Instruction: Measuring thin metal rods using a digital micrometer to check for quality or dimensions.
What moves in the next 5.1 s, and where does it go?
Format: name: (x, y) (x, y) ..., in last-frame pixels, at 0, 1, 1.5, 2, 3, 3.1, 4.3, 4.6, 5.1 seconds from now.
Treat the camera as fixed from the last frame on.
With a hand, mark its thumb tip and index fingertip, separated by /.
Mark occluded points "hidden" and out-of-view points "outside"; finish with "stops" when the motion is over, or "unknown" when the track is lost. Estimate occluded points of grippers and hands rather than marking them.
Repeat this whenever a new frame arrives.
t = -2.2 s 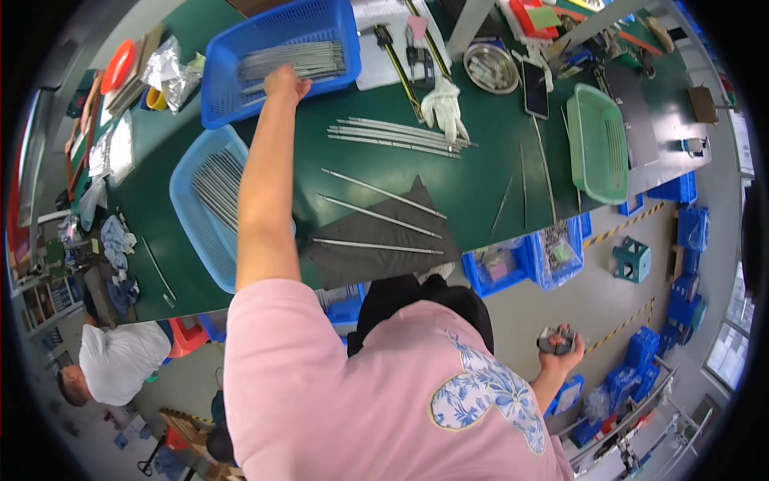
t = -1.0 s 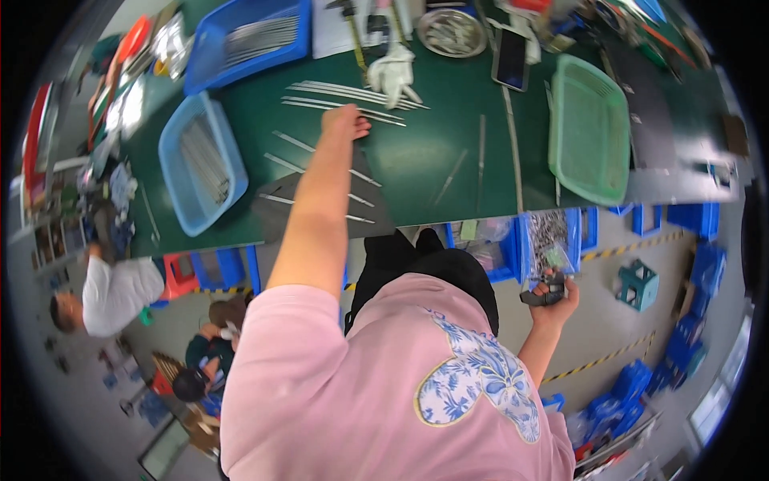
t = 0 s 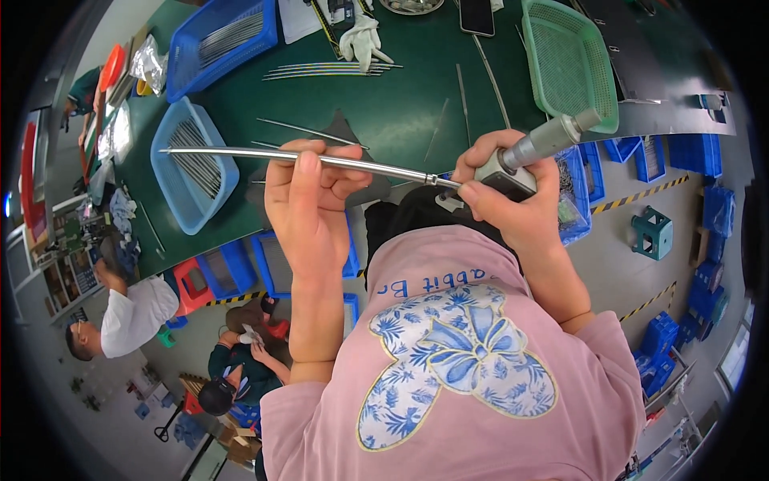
digital micrometer: (514, 168) (522, 160) (514, 166) (516, 170) (497, 172) (497, 171) (465, 101) (473, 107) (481, 171)
thin steel rod: (312, 159) (378, 200) (371, 201) (378, 204) (390, 207) (388, 207) (365, 239) (365, 250) (344, 250)
left hand: (308, 157)/(318, 142) (359, 190)/(364, 179) (363, 189)/(368, 179) (365, 191)/(370, 181) (348, 195)/(358, 186) (347, 195)/(358, 186) (321, 287)/(359, 276) (293, 265)/(352, 234) (339, 216)/(359, 195)
right hand: (465, 189)/(472, 158) (568, 96)/(484, 145) (557, 103)/(477, 148) (561, 107)/(478, 159) (531, 114)/(461, 157) (530, 114)/(460, 157) (450, 91)/(441, 85) (455, 107)/(448, 90) (475, 171)/(450, 164)

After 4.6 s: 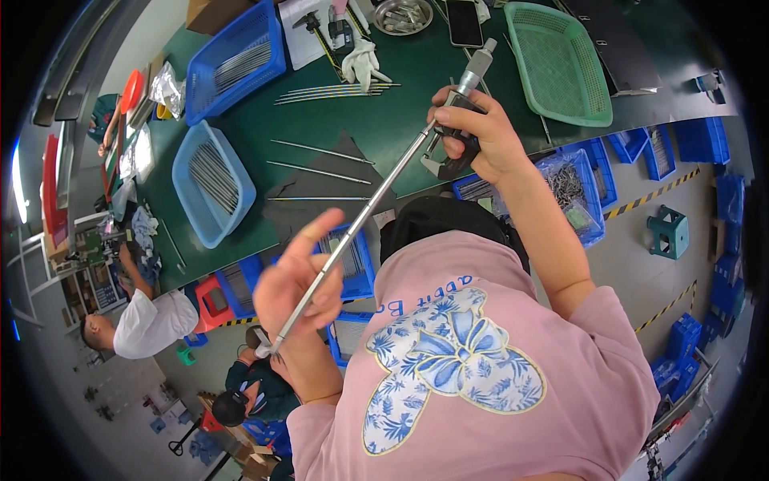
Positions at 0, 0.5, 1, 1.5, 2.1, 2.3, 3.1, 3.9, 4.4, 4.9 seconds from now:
digital micrometer: (459, 113) (465, 168) (485, 164) (473, 171) (457, 171) (459, 171) (453, 161) (520, 260) (522, 238) (544, 237)
thin steel rod: (350, 234) (330, 220) (343, 224) (347, 219) (345, 219) (346, 219) (344, 205) (255, 77) hidden hidden
thin steel rod: (327, 96) (327, 96) (327, 96) (327, 96) (327, 96) (327, 96) (327, 96) (327, 96) (327, 96) (329, 116)
left hand: (297, 262)/(353, 237) (338, 218)/(357, 199) (353, 221)/(381, 219) (362, 217)/(386, 219) (350, 214)/(372, 219) (350, 213)/(375, 219) (345, 199)/(369, 209) (256, 73)/(259, 72) (351, 102)/(352, 112) (345, 119)/(345, 124)
right hand: (441, 114)/(436, 100) (458, 168)/(438, 166) (510, 95)/(442, 156) (497, 102)/(434, 166) (480, 103)/(416, 177) (484, 101)/(417, 176) (472, 105)/(418, 163) (557, 236)/(525, 226) (559, 214)/(524, 206) (578, 216)/(544, 210)

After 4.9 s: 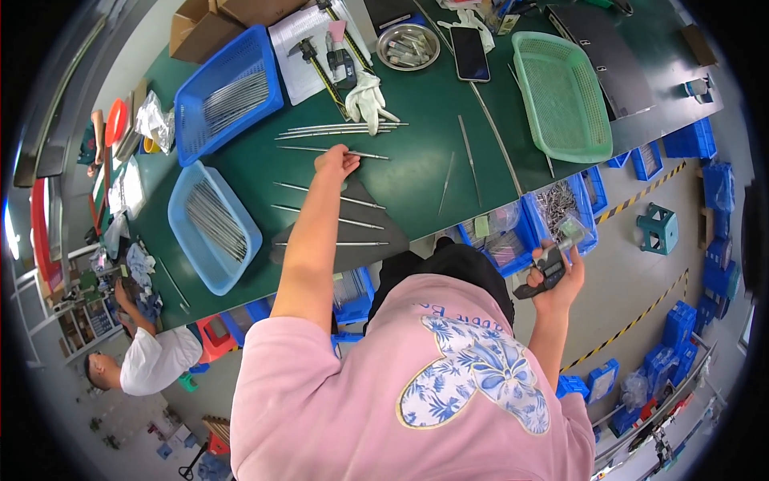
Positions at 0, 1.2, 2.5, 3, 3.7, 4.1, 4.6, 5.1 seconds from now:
digital micrometer: (548, 267) (533, 247) (516, 252) (514, 255) (478, 180) (490, 194) (515, 227) (522, 239)
thin steel rod: (333, 150) (442, 327) (453, 312) (450, 317) (428, 338) (392, 328) (421, 373) (452, 383)
left hand: (345, 148)/(345, 152) (403, 246)/(400, 240) (389, 251)/(389, 252) (387, 254)/(390, 253) (368, 327)/(388, 286) (315, 328)/(356, 281) (384, 282)/(408, 270) (409, 289)/(433, 284)
right hand: (579, 247)/(548, 242) (568, 187)/(503, 243) (552, 193)/(481, 247) (549, 201)/(480, 249) (466, 176)/(455, 169) (480, 191)/(471, 179) (549, 181)/(489, 210) (554, 177)/(491, 237)

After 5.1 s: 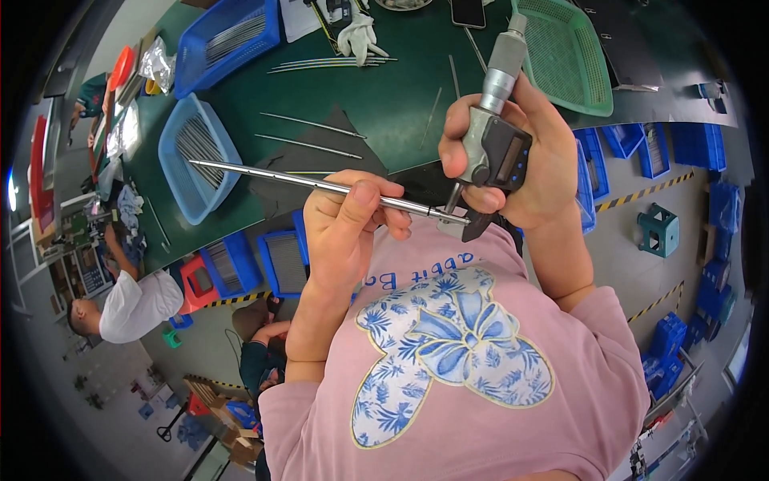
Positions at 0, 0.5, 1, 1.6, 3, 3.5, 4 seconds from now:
digital micrometer: (494, 135) (483, 138) (477, 138) (465, 139) (475, 142) (481, 140) (474, 140)
left hand: (359, 184)/(391, 189) (368, 188)/(395, 195) (367, 185)/(391, 190) (350, 187)/(372, 195) (355, 190)/(379, 193) (358, 186)/(382, 191) unknown
right hand: (529, 72)/(453, 124) (515, 76)/(441, 131) (513, 73)/(436, 134) (494, 75)/(417, 142) (511, 78)/(432, 135) (513, 79)/(439, 133) (507, 74)/(427, 138)

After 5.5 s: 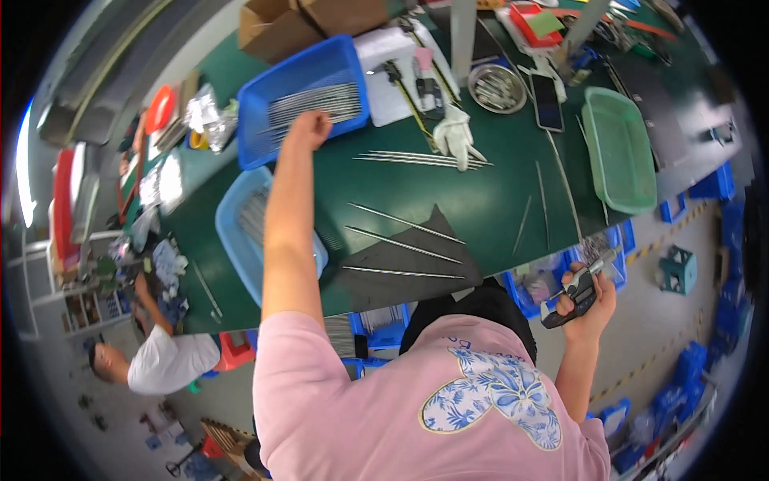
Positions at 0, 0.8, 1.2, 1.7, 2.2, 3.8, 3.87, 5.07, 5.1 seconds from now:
digital micrometer: (578, 292) (582, 316) (593, 309) (601, 267) (619, 290) (620, 299) stops
thin steel rod: (416, 161) (415, 166) (409, 172) (537, 265) (586, 350) stops
left hand: (317, 112)/(318, 113) (426, 165)/(425, 176) (412, 166)/(412, 170) (489, 243)/(492, 238) (526, 319)/(525, 298) (529, 327)/(522, 307) (529, 327)/(523, 307) (518, 331)/(514, 312) (519, 331)/(514, 312)
right hand: (606, 272)/(579, 264) (608, 303)/(587, 288) (614, 300)/(595, 287) (630, 239)/(591, 249) (643, 249)/(604, 280) (648, 257)/(601, 296) (648, 258)/(601, 297) (640, 259)/(597, 298) (641, 259)/(597, 298)

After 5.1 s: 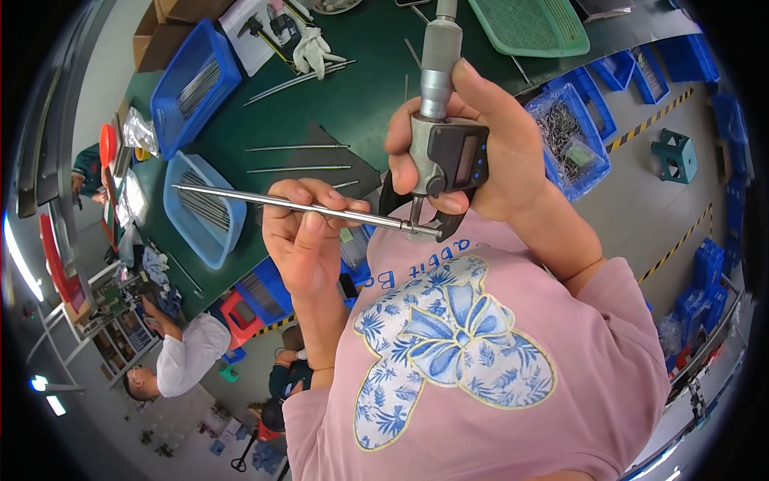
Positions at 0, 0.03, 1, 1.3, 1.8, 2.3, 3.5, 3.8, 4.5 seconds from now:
digital micrometer: (442, 136) (442, 136) (398, 78) (417, 71) (427, 119) (446, 110) (426, 126) stops
thin steel rod: (308, 208) (308, 207) (329, 219) (329, 222) (296, 219) (300, 214) (299, 213) (301, 215) hidden
left hand: (310, 216)/(305, 196) (311, 216)/(305, 195) (304, 290)/(358, 237) (289, 283)/(348, 232) (318, 191)/(331, 157) (326, 208)/(359, 200) (336, 210)/(363, 205) (332, 214)/(360, 207) unknown
right hand: (465, 62)/(397, 143) (464, 62)/(397, 143) (383, 76)/(369, 68) (405, 72)/(392, 60) (402, 130)/(398, 113) (469, 30)/(399, 109) (444, 40)/(382, 134) (438, 47)/(377, 140) (441, 50)/(380, 142)

